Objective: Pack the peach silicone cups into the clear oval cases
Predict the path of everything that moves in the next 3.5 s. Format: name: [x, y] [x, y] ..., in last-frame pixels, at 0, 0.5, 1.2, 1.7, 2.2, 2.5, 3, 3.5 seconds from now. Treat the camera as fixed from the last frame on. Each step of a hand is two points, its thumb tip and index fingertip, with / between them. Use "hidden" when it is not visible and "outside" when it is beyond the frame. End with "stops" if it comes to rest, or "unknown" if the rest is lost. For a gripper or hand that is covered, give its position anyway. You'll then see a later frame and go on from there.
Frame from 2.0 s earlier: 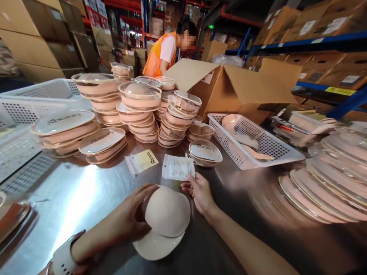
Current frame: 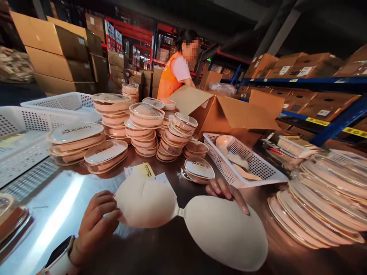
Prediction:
peach silicone cup pair: [183, 214] [186, 222] [241, 163] stops
clear oval case: [199, 170] [199, 170] [198, 171] [178, 169] [152, 217] [153, 223] [135, 183] [150, 239]
right hand: [246, 209]/[222, 204] [246, 204]/[226, 201] [203, 178]/[208, 171] [189, 195]/[187, 186] unknown

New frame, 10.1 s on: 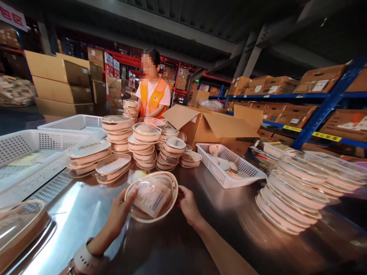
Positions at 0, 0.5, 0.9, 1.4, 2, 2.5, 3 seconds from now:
clear oval case: [152, 196] [151, 204] [152, 204] [129, 179] [126, 185] stops
peach silicone cup pair: [154, 197] [153, 205] [155, 205] [173, 185] [170, 174] [157, 199] [226, 150]
white paper leaflet: [150, 198] [150, 202] [151, 201] [156, 182] [154, 192] stops
left hand: [137, 185]/[140, 183] [143, 189]/[143, 188] [143, 189]/[142, 188] [110, 174]/[114, 171] [126, 186]/[115, 173] [145, 204]/[144, 185] [126, 192]/[126, 180]
right hand: [174, 187]/[173, 190] [165, 200]/[171, 193] [167, 199]/[166, 200] [180, 183]/[182, 192] [179, 186]/[183, 180] [165, 208]/[169, 185] [219, 153]/[213, 155]

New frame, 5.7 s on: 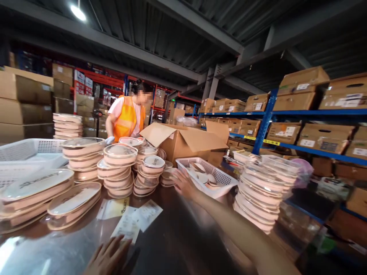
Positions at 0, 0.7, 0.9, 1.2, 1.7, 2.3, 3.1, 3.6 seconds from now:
clear oval case: [153, 165] [135, 205] outside [115, 272] [104, 272] [127, 227] [137, 242] [134, 242]
left hand: [111, 272]/[129, 247] [97, 230]/[96, 208] [101, 243]/[115, 215] [105, 237]/[115, 218] [105, 229]/[109, 218] [132, 246]/[137, 235] [110, 253]/[114, 236] [114, 249]/[114, 233]
right hand: [179, 190]/[172, 183] [151, 215]/[148, 208] [152, 246]/[135, 234] [137, 257]/[129, 246] [140, 250]/[143, 255] [146, 242]/[142, 248] [146, 269]/[145, 217] [148, 261]/[135, 239]

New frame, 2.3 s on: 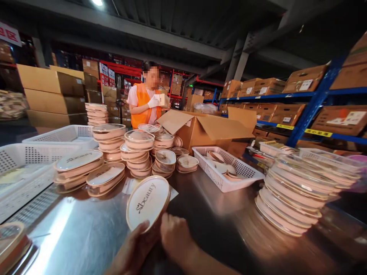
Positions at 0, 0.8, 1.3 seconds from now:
clear oval case: [148, 205] [156, 220] [153, 219]
left hand: [152, 221]/[157, 212] [135, 223]/[138, 210] [138, 220]/[137, 208]
right hand: [165, 220]/[162, 224] [165, 242]/[164, 199] [167, 236]/[155, 216]

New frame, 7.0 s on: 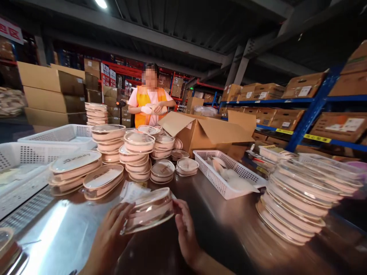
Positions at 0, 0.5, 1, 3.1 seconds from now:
clear oval case: [148, 210] [148, 215] [150, 224] [107, 206]
peach silicone cup pair: [149, 213] [149, 224] [154, 236] [220, 166]
left hand: [133, 221]/[132, 204] [131, 226]/[135, 211] [139, 223]/[132, 201] [142, 217]/[138, 207]
right hand: [178, 213]/[173, 201] [168, 212]/[169, 221] [168, 247]/[160, 207] [223, 176]/[220, 178]

